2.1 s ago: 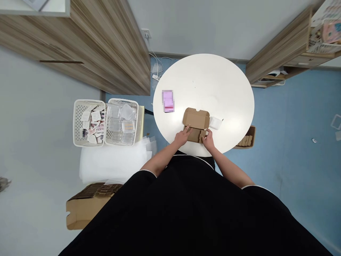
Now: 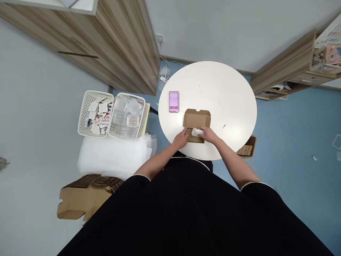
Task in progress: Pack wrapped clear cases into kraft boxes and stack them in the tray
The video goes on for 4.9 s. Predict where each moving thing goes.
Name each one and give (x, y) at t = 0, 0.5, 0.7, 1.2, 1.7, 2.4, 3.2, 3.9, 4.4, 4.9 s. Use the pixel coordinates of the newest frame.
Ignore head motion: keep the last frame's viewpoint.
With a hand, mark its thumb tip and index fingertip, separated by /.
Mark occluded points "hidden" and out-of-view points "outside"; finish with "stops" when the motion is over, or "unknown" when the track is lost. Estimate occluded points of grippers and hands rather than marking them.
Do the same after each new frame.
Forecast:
kraft cardboard box: (196, 128) (197, 127) (197, 128) (196, 129) (196, 135) (193, 139) stops
left hand: (186, 139)/(190, 133) (187, 139)/(189, 129) (187, 139)/(189, 130) (182, 118)/(183, 116) (186, 125)/(189, 123) (183, 141)/(182, 139) (183, 140)/(181, 139) (184, 140)/(183, 141) (185, 139)/(183, 141) (185, 141)/(181, 137)
right hand: (199, 135)/(198, 132) (193, 136)/(192, 132) (194, 136)/(192, 132) (216, 120)/(210, 120) (214, 125)/(206, 129) (198, 148)/(200, 145) (196, 148)/(196, 150) (198, 148)/(196, 148) (199, 147)/(199, 144) (198, 148)/(201, 141)

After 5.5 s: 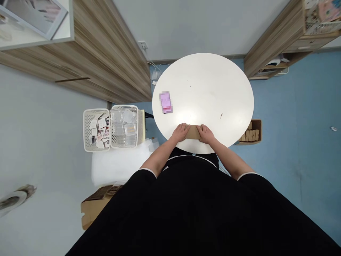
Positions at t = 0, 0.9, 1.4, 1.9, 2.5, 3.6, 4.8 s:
kraft cardboard box: (193, 132) (250, 135) (286, 138) (278, 127) (255, 121) hidden hidden
left hand: (184, 137)/(189, 125) (238, 139)/(247, 128) (272, 142)/(272, 136) (251, 129)/(247, 128) (248, 126)/(249, 125) (265, 136)/(263, 136) (153, 175)/(148, 168)
right hand: (200, 139)/(197, 126) (258, 138)/(257, 132) (294, 142)/(292, 139) (280, 132)/(281, 130) (254, 123)/(256, 121) (270, 134)/(265, 133) (161, 163)/(157, 159)

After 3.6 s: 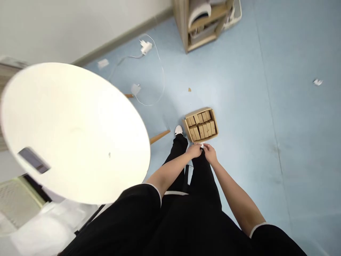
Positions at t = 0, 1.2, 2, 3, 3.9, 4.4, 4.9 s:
clear plastic case: hidden hidden hidden outside outside outside (27, 236)
left hand: (202, 150)/(203, 146) outside outside outside outside outside (23, 230)/(22, 228)
right hand: (205, 147)/(202, 144) outside outside outside outside outside (48, 232)/(51, 218)

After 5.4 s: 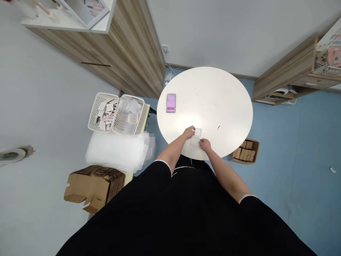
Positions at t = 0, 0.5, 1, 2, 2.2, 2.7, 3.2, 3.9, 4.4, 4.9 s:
clear plastic case: (196, 138) (195, 138) (195, 139) (195, 140) (195, 140) (195, 140) (195, 140) (180, 138) (196, 138) (195, 143)
card of press-on nails: hidden hidden hidden (107, 110) (120, 109) (193, 143) stops
left hand: (194, 132)/(195, 131) (188, 133)/(186, 129) (128, 129)/(129, 126) (109, 116)/(102, 109) (121, 115)/(114, 107) (189, 143)/(188, 142) (192, 144)/(192, 145) (155, 153)/(156, 152) (192, 154)/(198, 148) (190, 151)/(195, 148)
right hand: (201, 143)/(199, 141) (198, 134)/(196, 131) (137, 125)/(135, 124) (110, 110)/(111, 109) (123, 110)/(125, 109) (197, 144)/(197, 141) (199, 141)/(197, 137) (181, 135)/(180, 130) (199, 131)/(198, 128) (200, 147)/(195, 145)

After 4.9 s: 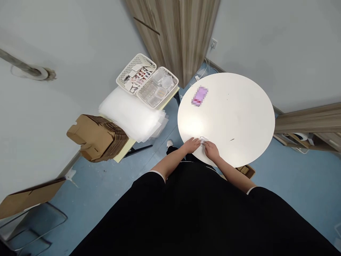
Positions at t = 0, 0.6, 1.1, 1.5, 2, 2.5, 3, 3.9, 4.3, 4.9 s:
white foam wrapping sheet: hidden hidden (144, 129) (147, 121) (201, 134) (212, 131) (202, 126) (205, 130) (208, 131) (208, 133)
left hand: (196, 148)/(201, 147) (159, 133)/(162, 129) (134, 127)/(138, 126) (150, 133)/(154, 129) (193, 138)/(199, 137) (198, 134)/(204, 134) (191, 131)/(196, 130) (192, 131)/(192, 128) (197, 135)/(197, 136) (199, 137)/(201, 136)
right hand: (206, 148)/(202, 144) (177, 136)/(173, 135) (144, 128)/(146, 129) (150, 122)/(153, 124) (207, 142)/(209, 140) unknown

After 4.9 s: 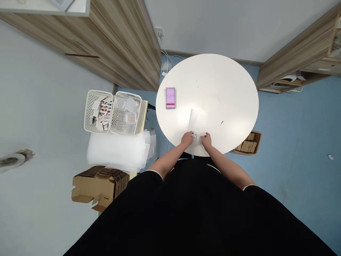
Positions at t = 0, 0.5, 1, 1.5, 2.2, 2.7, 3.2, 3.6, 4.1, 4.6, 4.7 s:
white foam wrapping sheet: (198, 127) (196, 126) (194, 124) (194, 123) (195, 119) (194, 118) (194, 119) (195, 120) (196, 120) (196, 123) (196, 123)
left hand: (191, 136)/(194, 134) (192, 137)/(194, 133) (190, 132)/(191, 128) (191, 133)/(194, 133) (193, 124)/(197, 123) (193, 122)/(195, 122) (190, 131)/(195, 125) (192, 124)/(194, 123) (192, 119)/(191, 115) (158, 151)/(158, 147) (141, 167)/(140, 163)
right hand: (203, 136)/(205, 132) (197, 137)/(196, 137) (195, 140)/(191, 135) (195, 140)/(192, 137) (196, 129)/(194, 128) (196, 122)/(193, 123) (197, 127)/(195, 123) (198, 122)/(197, 120) (199, 119)/(202, 115) (158, 138)/(156, 137) (142, 153)/(141, 152)

